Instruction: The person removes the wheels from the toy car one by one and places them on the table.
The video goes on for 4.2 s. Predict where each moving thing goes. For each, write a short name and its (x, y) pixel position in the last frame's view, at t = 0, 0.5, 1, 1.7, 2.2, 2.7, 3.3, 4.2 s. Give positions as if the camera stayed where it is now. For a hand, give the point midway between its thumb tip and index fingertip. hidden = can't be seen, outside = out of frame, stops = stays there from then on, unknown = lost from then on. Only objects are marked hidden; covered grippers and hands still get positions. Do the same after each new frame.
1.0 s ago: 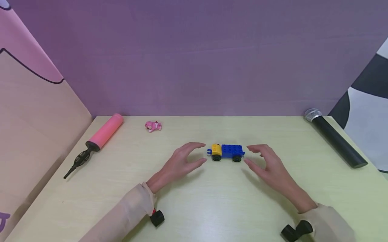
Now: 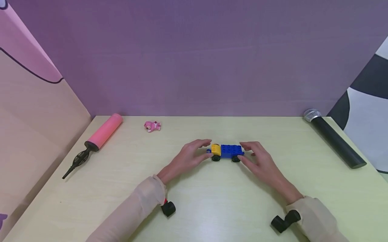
blue and yellow toy car: (226, 151) (226, 151) (226, 151) (227, 148) (226, 149) (225, 151) (219, 161) (218, 165)
black toy wheel: (236, 159) (236, 159) (235, 160) (236, 158) (236, 158) (235, 160) (230, 168) (228, 156)
black toy wheel: (216, 159) (216, 159) (215, 158) (216, 155) (215, 156) (214, 159) (210, 171) (223, 175)
left hand: (218, 147) (220, 148) (220, 149) (221, 146) (220, 147) (221, 146) (232, 154) (225, 154)
right hand: (246, 150) (244, 149) (243, 150) (244, 149) (245, 150) (244, 151) (236, 159) (236, 154)

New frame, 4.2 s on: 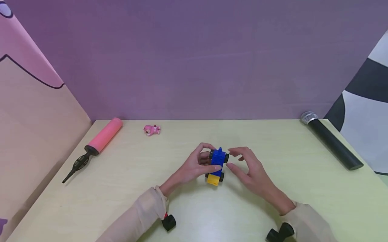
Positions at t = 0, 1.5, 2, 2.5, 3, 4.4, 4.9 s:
black toy wheel: (222, 177) (226, 183) stops

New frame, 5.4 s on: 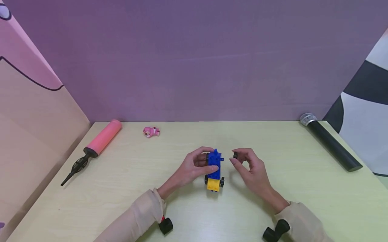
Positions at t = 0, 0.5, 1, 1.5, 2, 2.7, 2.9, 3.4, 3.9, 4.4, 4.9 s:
black toy wheel: (235, 156) (241, 153) (243, 150) stops
right hand: (238, 155) (243, 152) (245, 150) (244, 148) (243, 148) (247, 150) (246, 152) (236, 163) (228, 172) stops

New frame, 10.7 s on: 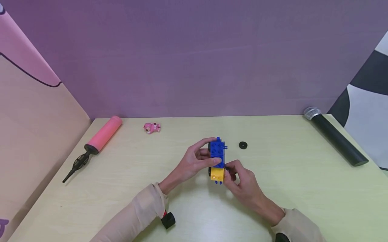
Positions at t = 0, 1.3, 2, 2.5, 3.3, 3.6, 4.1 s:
blue and yellow toy car: (218, 161) (217, 160) (216, 162) (214, 159) (209, 156) stops
black toy wheel: (227, 171) (227, 171) (227, 172) (227, 169) (235, 167) (240, 165) (249, 159)
left hand: (225, 147) (224, 146) (225, 148) (222, 146) (216, 143) stops
right hand: (231, 169) (230, 168) (231, 171) (230, 168) (237, 165) (242, 163) (252, 158)

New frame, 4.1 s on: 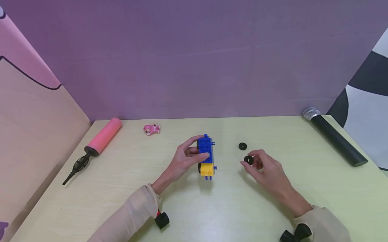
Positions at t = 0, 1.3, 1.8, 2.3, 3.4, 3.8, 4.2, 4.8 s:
blue and yellow toy car: (206, 157) (206, 157) (206, 157) hidden (212, 160) (213, 162) (213, 163) (222, 172)
black toy wheel: (249, 160) (257, 146) stops
right hand: (251, 159) (260, 144) (258, 144) (258, 143) (234, 165) (226, 170) (231, 162) (233, 158)

